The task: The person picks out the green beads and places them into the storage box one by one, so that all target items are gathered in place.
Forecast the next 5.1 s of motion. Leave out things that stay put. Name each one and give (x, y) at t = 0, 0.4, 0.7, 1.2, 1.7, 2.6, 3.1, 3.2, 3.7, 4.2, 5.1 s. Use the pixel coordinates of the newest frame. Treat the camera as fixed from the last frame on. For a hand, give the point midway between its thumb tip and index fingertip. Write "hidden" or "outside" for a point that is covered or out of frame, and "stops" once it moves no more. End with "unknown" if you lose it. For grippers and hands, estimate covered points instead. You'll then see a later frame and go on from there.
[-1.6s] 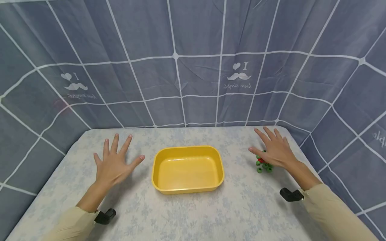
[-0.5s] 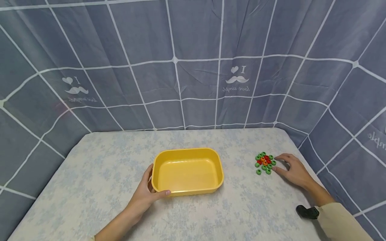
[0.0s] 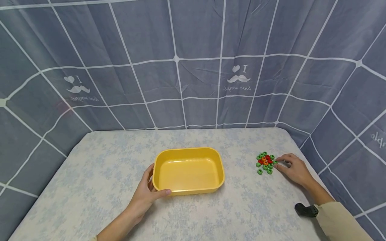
green bead: (275, 162) (274, 158) (270, 157) (258, 151) (245, 149) (219, 150) (205, 149) (203, 149) (189, 152) (177, 154) (166, 162)
right hand: (274, 164) (272, 160) (268, 157) (257, 153) (243, 152) (217, 153) (204, 152) (201, 152) (187, 154) (175, 157) (163, 159)

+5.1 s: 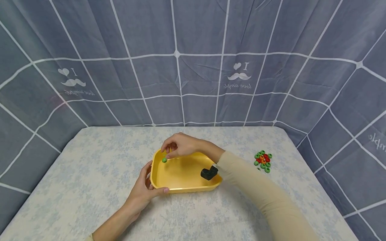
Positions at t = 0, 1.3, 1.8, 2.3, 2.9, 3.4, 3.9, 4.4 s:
right hand: (162, 156) (179, 153) (185, 153) (192, 151) (200, 151) (212, 152) (233, 150) (253, 149)

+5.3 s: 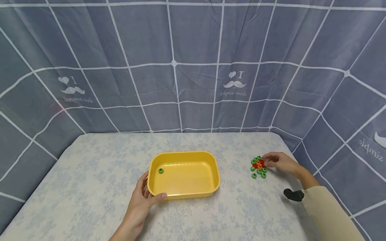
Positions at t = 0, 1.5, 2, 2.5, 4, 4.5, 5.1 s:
green bead: (266, 161) (250, 150) (238, 148) (226, 150) (188, 152) (175, 153) (170, 164)
right hand: (261, 162) (247, 151) (235, 150) (223, 152) (185, 154) (172, 155) (172, 156)

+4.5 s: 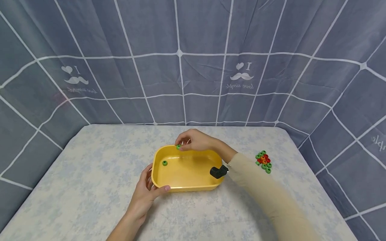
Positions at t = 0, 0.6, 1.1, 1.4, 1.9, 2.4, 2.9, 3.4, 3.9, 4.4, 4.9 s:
green bead: (179, 147) (174, 158) stops
right hand: (176, 149) (176, 150) (184, 148) (190, 146) (201, 145) (220, 142) (240, 142) (257, 145) (263, 151) (261, 154) (260, 151)

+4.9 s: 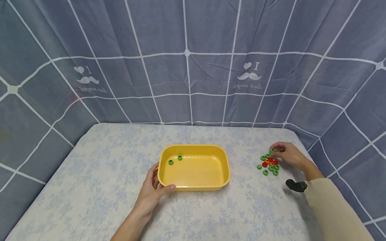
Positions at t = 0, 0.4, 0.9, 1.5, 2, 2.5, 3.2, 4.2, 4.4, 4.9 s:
green bead: (271, 150) (266, 147) (252, 146) (235, 146) (221, 145) (205, 145) (176, 148) (217, 167) stops
right hand: (267, 152) (262, 149) (249, 147) (232, 148) (218, 148) (201, 148) (174, 152) (191, 149) (196, 149) (210, 148)

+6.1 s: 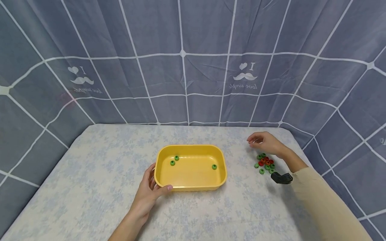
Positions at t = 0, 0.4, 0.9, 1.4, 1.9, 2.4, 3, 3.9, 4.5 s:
green bead: (264, 155) (264, 155) (264, 155) (263, 155) (263, 153) (258, 149) (243, 145) (214, 145) (192, 147)
right hand: (247, 144) (259, 145) (263, 154) (261, 156) (260, 155) (254, 151) (241, 147) (212, 147) (190, 150)

